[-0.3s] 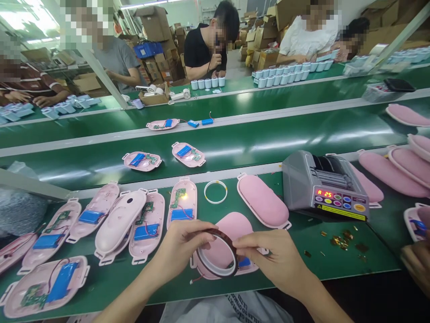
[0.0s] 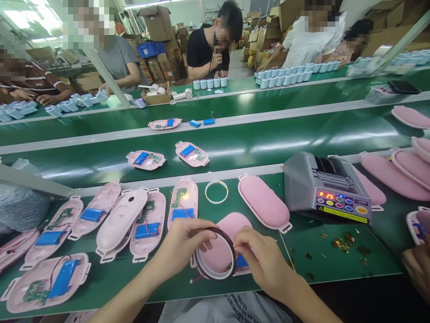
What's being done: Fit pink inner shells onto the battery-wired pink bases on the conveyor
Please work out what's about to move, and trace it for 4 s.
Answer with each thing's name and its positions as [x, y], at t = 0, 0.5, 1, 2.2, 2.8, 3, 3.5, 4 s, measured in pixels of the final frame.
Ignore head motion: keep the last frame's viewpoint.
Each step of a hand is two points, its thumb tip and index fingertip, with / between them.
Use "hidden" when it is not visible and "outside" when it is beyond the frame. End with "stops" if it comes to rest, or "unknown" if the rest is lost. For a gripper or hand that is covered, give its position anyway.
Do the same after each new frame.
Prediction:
amber tape roll: [215, 252] [208, 227] [239, 221] [247, 202] [240, 204] [228, 197] [251, 197] [249, 199]
white plastic ring: [216, 193] [216, 193] [216, 193] [231, 202] [227, 204] [218, 205] [242, 198] [235, 202]
white plastic ring: [216, 191] [216, 191] [216, 191] [223, 201] [194, 185] [197, 189] [208, 194] [206, 196]
left hand: [215, 234]/[221, 237] [203, 206]/[204, 212] [228, 221]/[235, 215] [222, 221]/[226, 228] [186, 201]/[184, 202] [198, 200]/[198, 200] [210, 204]/[217, 198] [218, 203]/[225, 205]
right hand: [240, 242]/[237, 252] [270, 253]/[265, 256] [241, 232]/[241, 228] [222, 218]/[232, 220] [231, 219]/[237, 220] [217, 206]/[230, 210] [257, 188]/[252, 197] [252, 190]/[245, 198]

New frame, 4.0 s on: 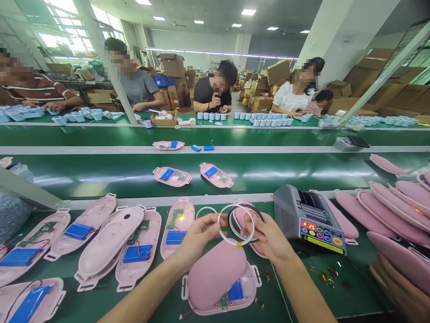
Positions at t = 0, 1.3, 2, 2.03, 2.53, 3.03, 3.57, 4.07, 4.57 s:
amber tape roll: [247, 223] [238, 222] [231, 224] [231, 224] [228, 226] [227, 225] [221, 233] [224, 250] [225, 263]
white plastic ring: [236, 224] [225, 221] [224, 224] [224, 224] [222, 226] [221, 225] [213, 233] [213, 249] [210, 262]
left hand: [222, 224]/[225, 227] [232, 237]/[229, 237] [234, 248]/[231, 242] [234, 248]/[230, 242] [238, 254]/[229, 243] [231, 249]/[227, 243] [229, 264]/[232, 252] [228, 280]/[238, 276] [233, 293]/[230, 288]
right hand: [251, 214]/[243, 222] [236, 242]/[235, 239] [234, 245]/[233, 243] [234, 245]/[233, 243] [238, 245]/[233, 247] [232, 251]/[231, 240] [228, 264]/[229, 266] [234, 229]/[231, 221] [236, 237]/[233, 225]

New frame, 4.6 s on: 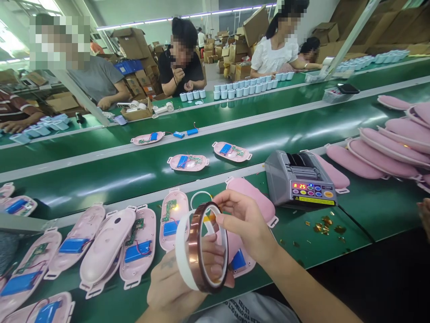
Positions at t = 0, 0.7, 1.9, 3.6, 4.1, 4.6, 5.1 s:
amber tape roll: [209, 248] [207, 247] [214, 200] hidden hidden [322, 194] [319, 142]
white plastic ring: [196, 249] [196, 249] [208, 201] hidden hidden [315, 196] [314, 142]
pale pink shell with hole: [108, 246] [108, 246] [108, 246] [151, 219] [175, 219] stops
pink base with blue battery: [188, 162] [188, 162] [188, 162] [188, 162] [188, 162] [228, 151] [210, 198]
left hand: [224, 272]/[217, 270] [225, 268]/[220, 270] [223, 220]/[219, 219] [153, 198]/[160, 202] [183, 184]/[190, 172] [215, 158]/[219, 157] [190, 201]/[216, 195]
right hand: [216, 220]/[212, 208] [210, 220]/[209, 209] [236, 217]/[227, 207] unknown

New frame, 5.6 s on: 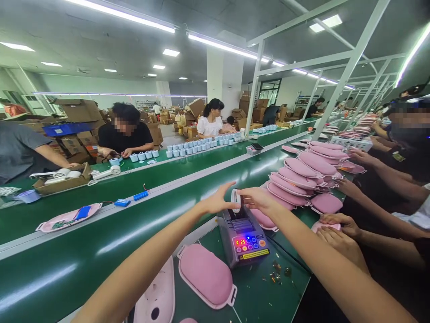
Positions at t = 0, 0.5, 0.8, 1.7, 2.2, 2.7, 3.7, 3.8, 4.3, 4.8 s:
amber tape roll: [238, 201] [228, 190] [219, 201] [209, 195] [214, 196] [214, 191] [235, 196] [236, 197] [235, 199] [237, 207]
white plastic ring: [234, 201] [224, 191] [215, 203] [204, 198] [211, 199] [212, 195] [233, 196] [234, 197] [233, 201] [239, 207]
left hand: [240, 209]/[238, 185] [227, 172]/[229, 179] [216, 178]/[222, 192] [213, 185]/[206, 186] [223, 189]/[213, 182] [218, 197]/[210, 181] [238, 213]/[241, 185] [239, 214]/[242, 185] [230, 198]/[233, 194] [233, 208]/[236, 204]
right hand: [235, 193]/[235, 196] [245, 189]/[241, 184] [236, 213]/[222, 210] [228, 215]/[230, 220] [235, 222]/[242, 231] [244, 206]/[242, 207] [246, 188]/[242, 192] [247, 186]/[243, 190] [247, 198]/[244, 201] [249, 209]/[246, 212]

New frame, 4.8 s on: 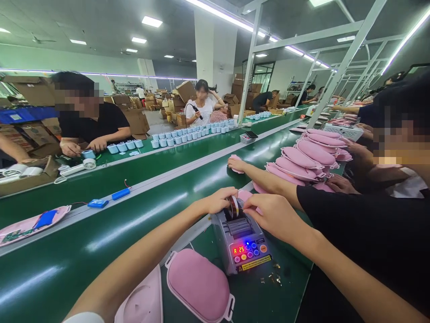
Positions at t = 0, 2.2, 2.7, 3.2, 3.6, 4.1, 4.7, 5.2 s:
amber tape roll: [233, 206] [240, 195] [246, 197] [241, 176] [232, 199] [196, 248] [197, 273] [175, 309]
white plastic ring: [235, 206] hidden [241, 198] [238, 176] [229, 197] [193, 247] [190, 287] outside
left hand: [228, 207]/[232, 203] [244, 194]/[249, 191] [246, 194]/[238, 184] [246, 194]/[242, 189] [235, 222]/[231, 219] [197, 286]/[194, 284] outside/[187, 308] outside
right hand: [248, 209]/[244, 212] [223, 181]/[226, 185] [243, 198]/[245, 197] [240, 180]/[239, 172] [245, 194]/[243, 189] [225, 239]/[224, 229] [249, 259]/[237, 262] [228, 282]/[231, 283]

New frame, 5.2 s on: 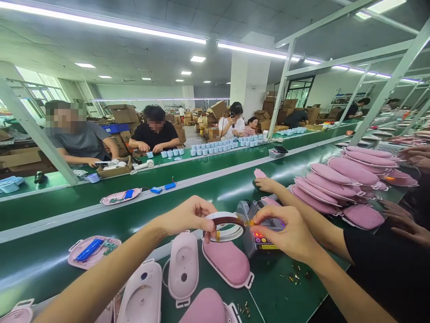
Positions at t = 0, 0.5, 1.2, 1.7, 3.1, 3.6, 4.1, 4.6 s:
amber tape roll: [225, 224] [224, 230] [232, 238] [270, 219] [258, 224] [271, 186] [265, 193] [264, 191]
white plastic ring: [225, 230] [222, 236] [224, 228] hidden [252, 225] [266, 186] [262, 195] [261, 191]
left hand: [217, 231]/[217, 233] [218, 230]/[219, 234] [218, 210]/[221, 217] unknown
right hand: [252, 225]/[254, 227] [235, 223]/[227, 218] [247, 234]/[246, 233] [300, 223]/[286, 223] [272, 233]/[262, 234] [292, 197]/[280, 194] [274, 199]/[271, 204] [277, 198]/[271, 202]

